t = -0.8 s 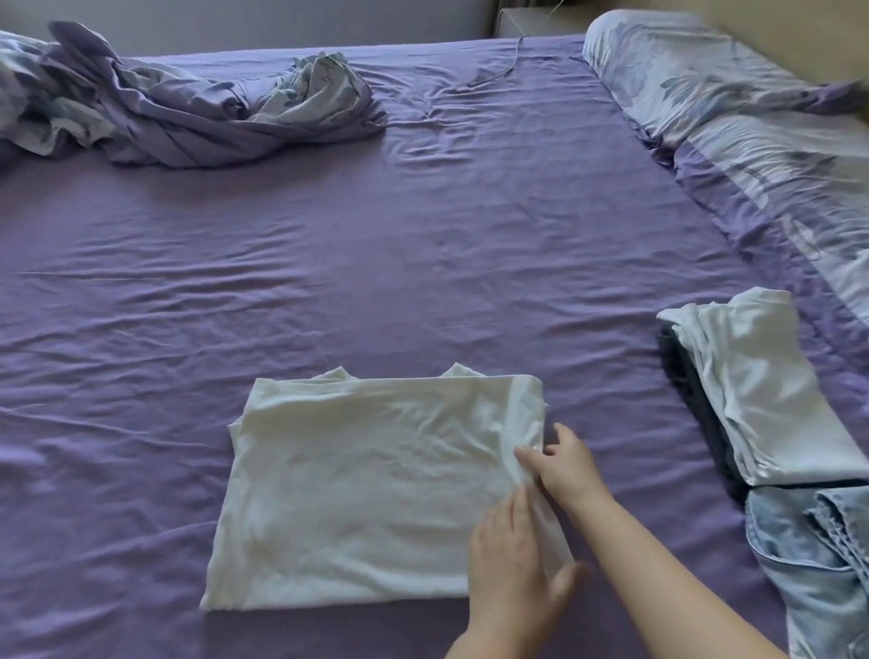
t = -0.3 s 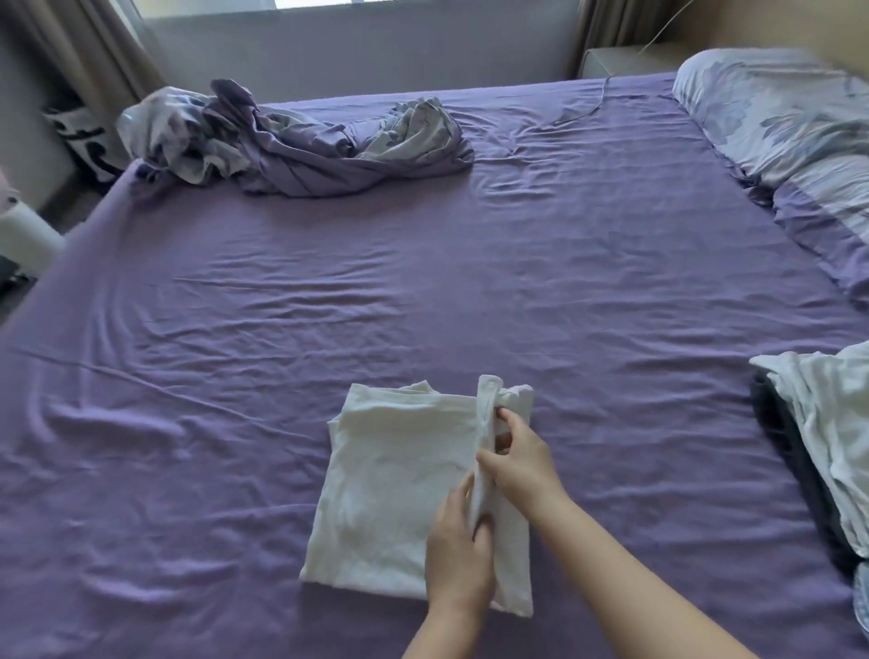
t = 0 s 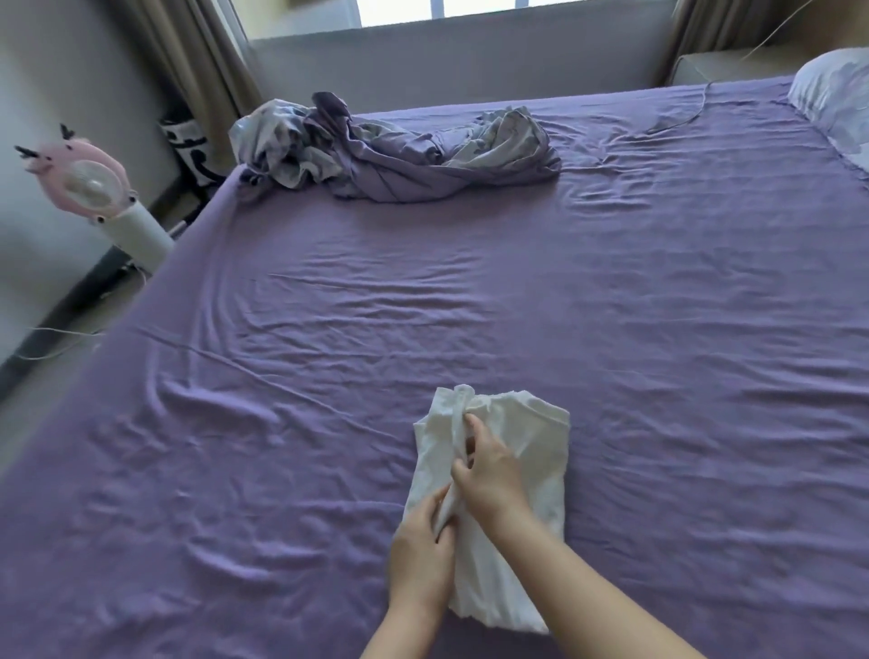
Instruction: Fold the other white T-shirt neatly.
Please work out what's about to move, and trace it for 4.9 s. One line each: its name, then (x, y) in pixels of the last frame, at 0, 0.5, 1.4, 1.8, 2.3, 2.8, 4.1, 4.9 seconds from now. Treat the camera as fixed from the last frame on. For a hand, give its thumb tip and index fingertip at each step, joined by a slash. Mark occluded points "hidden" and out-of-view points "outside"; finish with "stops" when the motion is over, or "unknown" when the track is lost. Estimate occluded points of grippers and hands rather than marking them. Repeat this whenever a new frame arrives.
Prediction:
white T-shirt: (496, 510) (482, 505) (689, 457) outside outside outside outside outside
left hand: (452, 520)/(458, 483) (446, 488)/(418, 473) (635, 409)/(637, 415) outside outside outside outside outside
right hand: (459, 459)/(459, 414) (516, 477)/(538, 430) (766, 424)/(759, 393) outside outside outside outside outside

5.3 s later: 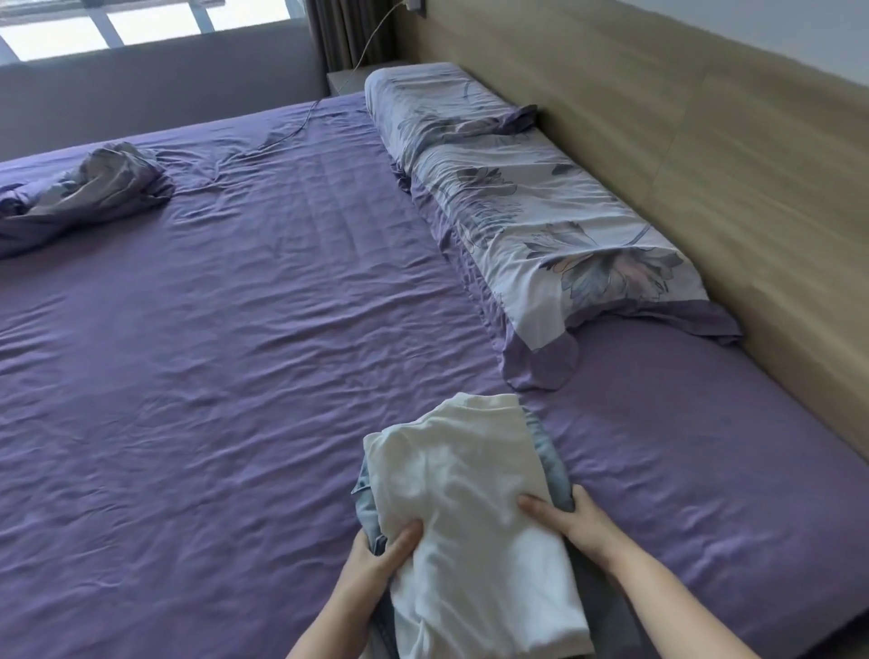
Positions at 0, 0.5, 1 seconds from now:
white T-shirt: (475, 527) (587, 457) (695, 430)
folded blue jeans: (475, 543) (565, 475) (667, 452)
left hand: (427, 532)/(421, 517) (546, 462)/(510, 445) (660, 438)/(620, 424)
right hand: (514, 509)/(532, 492) (636, 434)/(664, 420) (733, 402)/(751, 397)

